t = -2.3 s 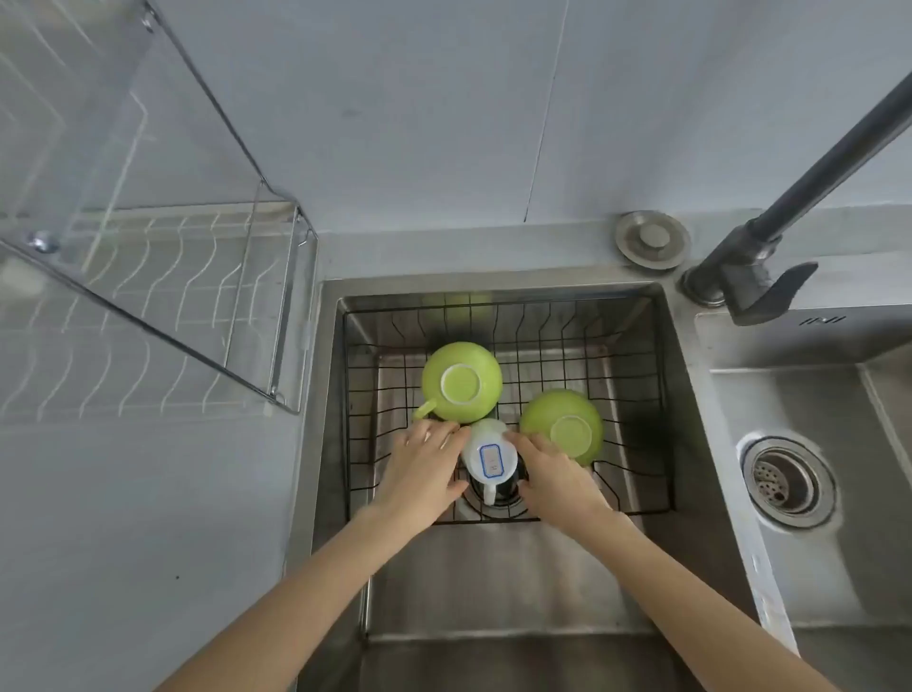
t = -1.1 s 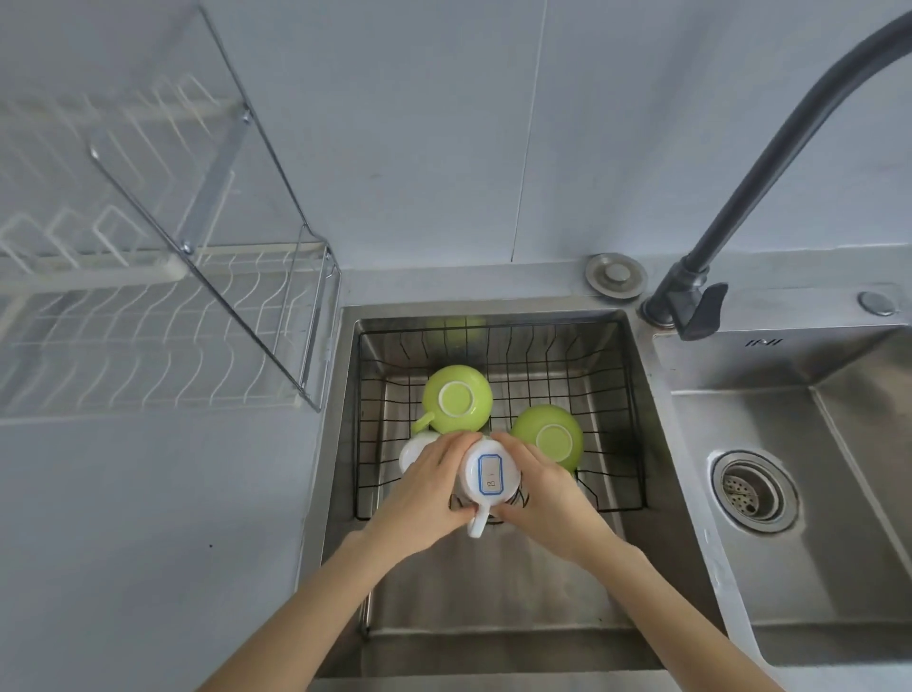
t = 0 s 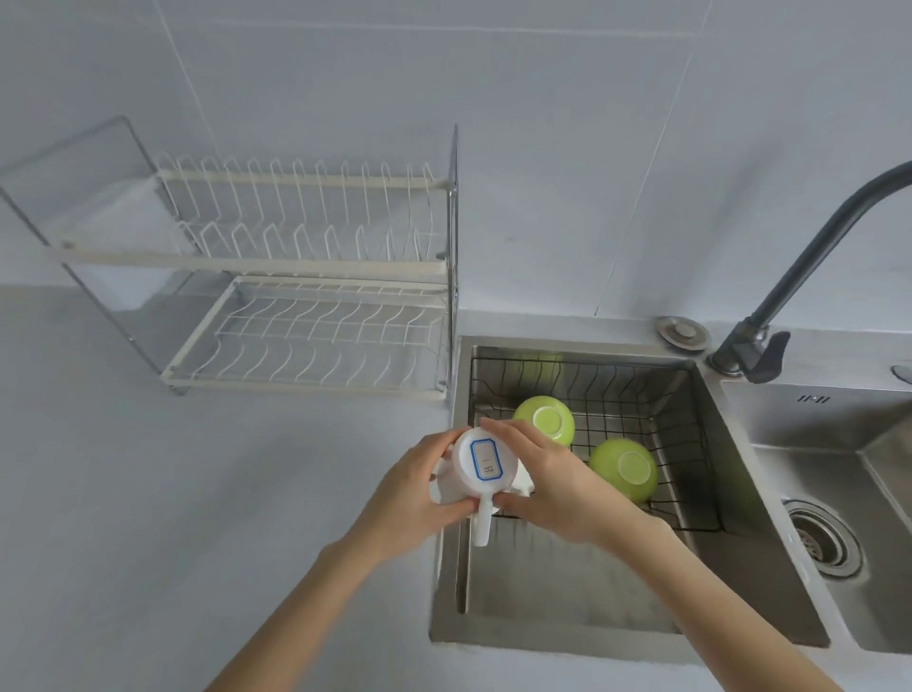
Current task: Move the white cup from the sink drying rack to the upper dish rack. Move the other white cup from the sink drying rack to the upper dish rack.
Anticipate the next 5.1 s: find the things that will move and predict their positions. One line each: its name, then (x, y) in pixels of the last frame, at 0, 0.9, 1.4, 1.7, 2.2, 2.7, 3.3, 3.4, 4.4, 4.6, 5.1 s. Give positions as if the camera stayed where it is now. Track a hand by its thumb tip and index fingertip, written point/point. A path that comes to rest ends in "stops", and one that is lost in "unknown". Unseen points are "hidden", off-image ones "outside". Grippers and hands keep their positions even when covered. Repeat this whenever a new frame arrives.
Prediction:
white mug with blue-bordered sticker: (483, 465) (311, 229) (346, 143) (381, 180) (394, 224) stops
left hand: (487, 500)/(476, 433) (294, 255)/(321, 172) (346, 150)/(348, 98) (379, 186)/(380, 149) (391, 229)/(391, 200) (373, 151)/(371, 105) (540, 218)/(537, 147) (557, 252)/(554, 185) (530, 461)/(526, 415) (521, 479)/(518, 432) (518, 482)/(511, 440)
right hand: (484, 490)/(471, 409) (321, 241)/(304, 146) (342, 140)/(327, 57) (379, 176)/(373, 122) (395, 218)/(390, 178) (409, 177)/(400, 115) (570, 248)/(569, 173) (585, 275)/(583, 205) (568, 460)/(553, 416) (554, 474)/(539, 434) (534, 477)/(526, 441)

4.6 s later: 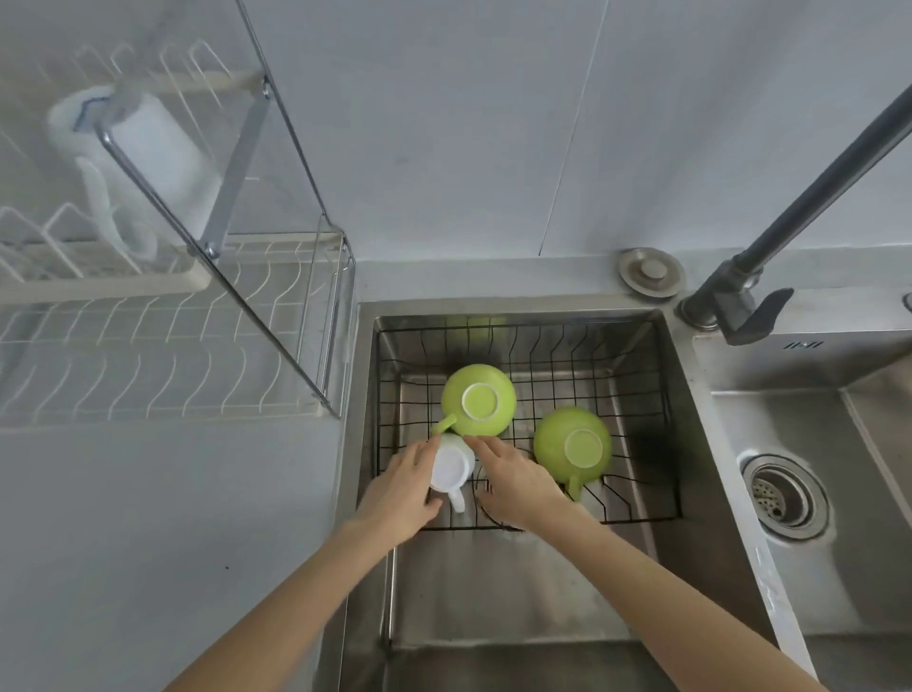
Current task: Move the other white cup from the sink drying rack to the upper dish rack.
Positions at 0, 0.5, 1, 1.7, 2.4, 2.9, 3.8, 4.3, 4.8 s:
plain white mug: (450, 465) (449, 471) (456, 469) (445, 497) (168, 435) outside (27, 177) (13, 182) hidden
left hand: (440, 492)/(439, 429) (443, 483)/(436, 429) (452, 486)/(451, 427) (445, 577)/(431, 459) (58, 600)/outside outside outside outside outside
right hand: (481, 483)/(464, 429) (463, 477)/(454, 429) (470, 480)/(465, 428) (447, 558)/(428, 451) (82, 538)/(32, 357) outside outside outside outside

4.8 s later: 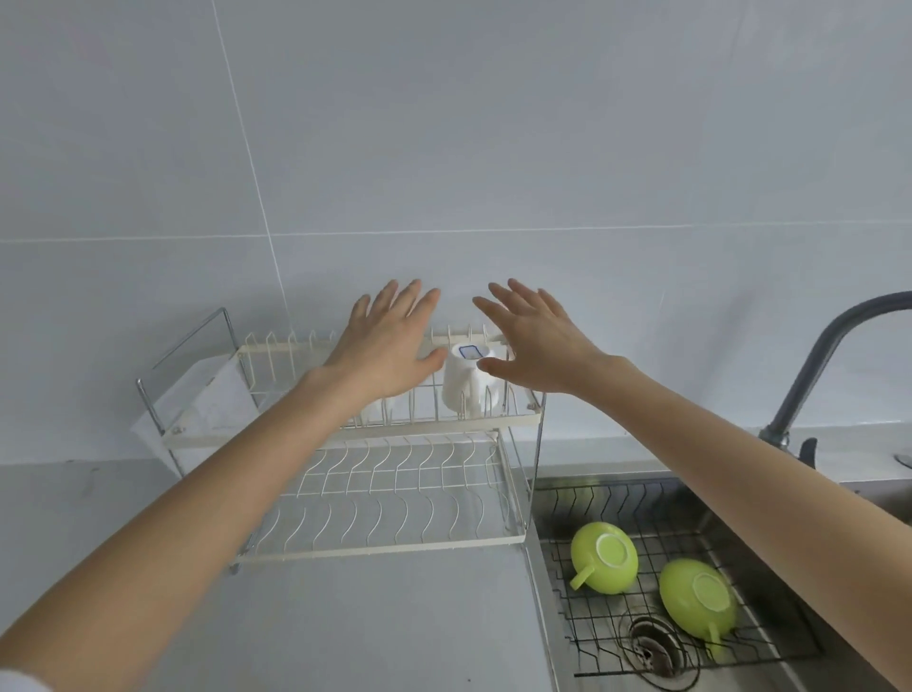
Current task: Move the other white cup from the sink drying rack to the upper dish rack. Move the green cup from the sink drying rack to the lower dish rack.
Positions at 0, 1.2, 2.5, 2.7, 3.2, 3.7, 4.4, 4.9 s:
round green cup with handle: (698, 598) (698, 598) (695, 591) (696, 591) (708, 576) (729, 554) (666, 576) (550, 584)
left hand: (451, 342)/(439, 280) (729, 470)/(696, 418) (700, 590)/(669, 580) (698, 587)/(664, 577) (708, 574)/(671, 563) (734, 576)/(683, 536) (689, 637)/(612, 548) (562, 641)/(503, 545)
right hand: (482, 355)/(481, 286) (752, 486)/(739, 429) (714, 589)/(713, 565) (711, 587)/(713, 566) (724, 565)/(722, 542) (747, 537)/(744, 514) (670, 604)/(684, 522) (547, 608)/(572, 526)

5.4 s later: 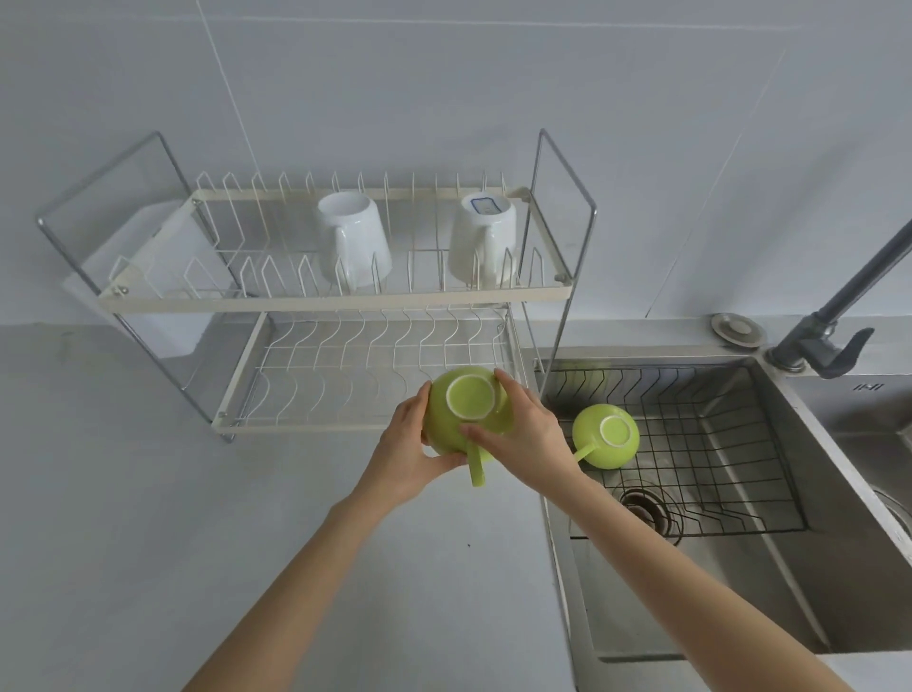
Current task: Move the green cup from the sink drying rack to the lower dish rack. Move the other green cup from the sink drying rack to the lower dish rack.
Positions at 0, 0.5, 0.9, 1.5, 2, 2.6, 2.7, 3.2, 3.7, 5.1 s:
round green cup with handle: (467, 410) (458, 365) (459, 368) stops
round green cup with handle: (606, 435) (606, 435) (606, 435) (606, 435) (606, 435) (606, 435) (606, 435) (608, 434) (598, 444) (648, 481)
left hand: (473, 452)/(433, 374) (460, 398)/(427, 336) (461, 399)/(434, 344) (454, 432)/(435, 379) (552, 480)/(536, 436) (655, 456)/(628, 425) (654, 451)/(628, 425) (621, 423)/(598, 404) (612, 420)/(585, 402) (671, 521)/(629, 440)
right hand: (460, 418)/(493, 359) (450, 367)/(482, 325) (451, 365)/(483, 332) (481, 415)/(496, 371) (594, 478)/(602, 433) (681, 462)/(684, 432) (679, 458)/(682, 430) (645, 445)/(647, 436) (630, 439)/(628, 439) (685, 467)/(691, 431)

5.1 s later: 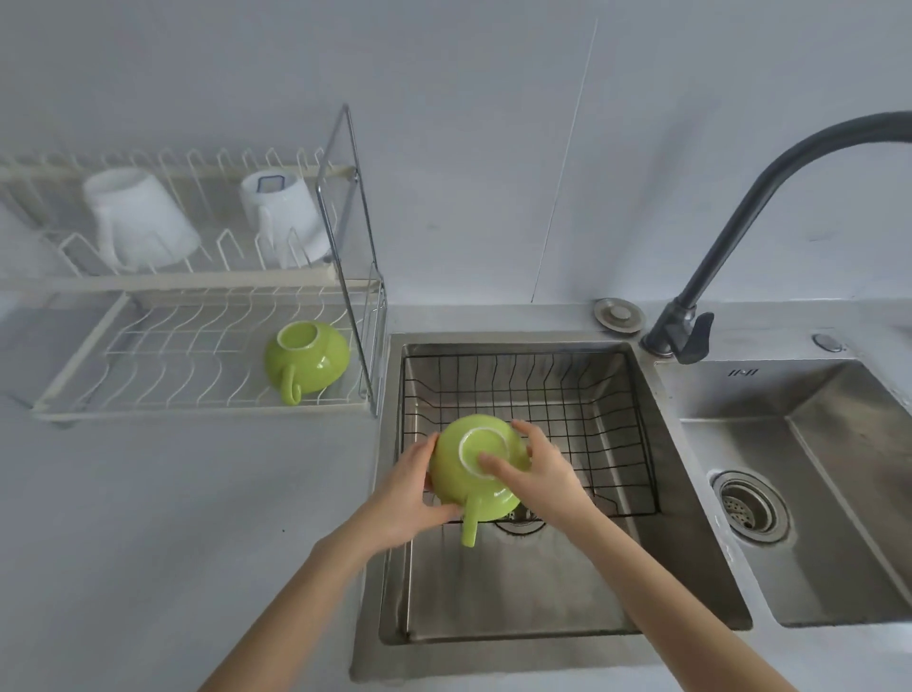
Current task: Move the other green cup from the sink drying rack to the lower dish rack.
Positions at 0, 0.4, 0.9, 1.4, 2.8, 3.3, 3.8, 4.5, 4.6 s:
round green cup with handle: (479, 467) (409, 480) (275, 460) (175, 408) (190, 358) (203, 358) (234, 353) (221, 356) (206, 360)
left hand: (466, 507)/(446, 426) (391, 529)/(369, 442) (246, 509)/(235, 414) (144, 449)/(141, 368) (167, 363)/(160, 316) (205, 373)/(190, 325) (237, 369)/(223, 321) (224, 379)/(214, 323) (217, 380)/(208, 324)
right hand: (478, 452)/(509, 417) (384, 501)/(440, 419) (231, 475)/(305, 400) (130, 416)/(211, 355) (200, 346)/(225, 304) (269, 373)/(293, 322) (277, 370)/(301, 319) (264, 379)/(290, 322) (259, 382)/(283, 322)

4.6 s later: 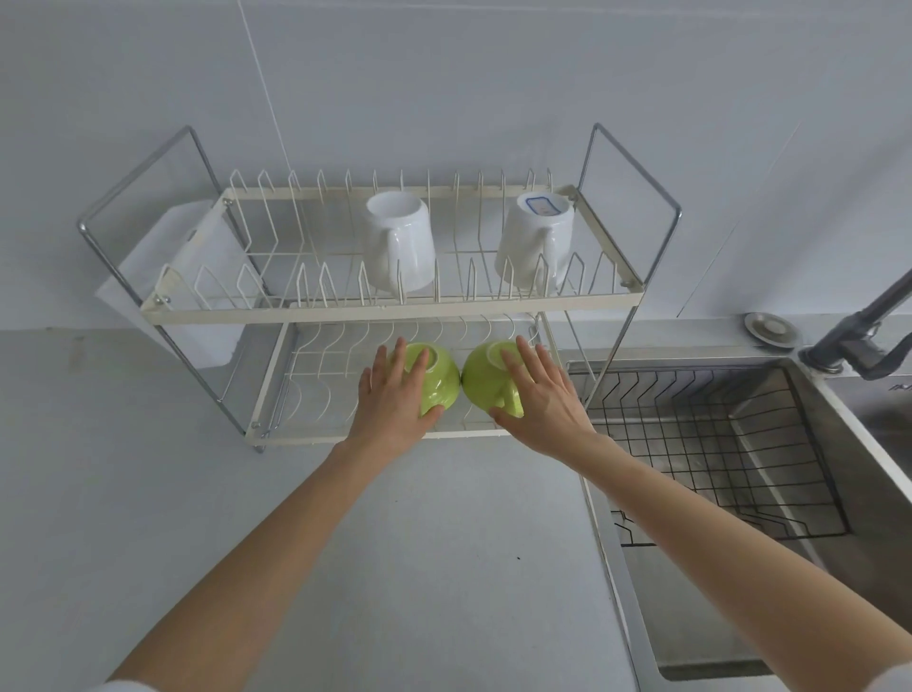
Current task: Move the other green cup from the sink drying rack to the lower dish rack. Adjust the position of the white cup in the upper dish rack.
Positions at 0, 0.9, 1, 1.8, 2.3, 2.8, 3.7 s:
white mug with blue-bordered sticker: (536, 243) (536, 243) (536, 243) (526, 246) (520, 242) stops
plain white mug: (398, 243) (398, 243) (398, 243) (403, 246) (439, 241) (458, 245) (457, 244)
left hand: (440, 402)/(421, 345) (460, 328)/(434, 266) (452, 286)/(433, 221) (421, 238)/(413, 188) (463, 228)/(450, 182) (477, 233)/(468, 185) (473, 219)/(459, 180)
right hand: (490, 405)/(505, 343) (535, 334)/(537, 267) (544, 285)/(545, 218) (533, 236)/(528, 197) (524, 231)/(521, 191) (523, 239)/(514, 197) (517, 234)/(518, 192)

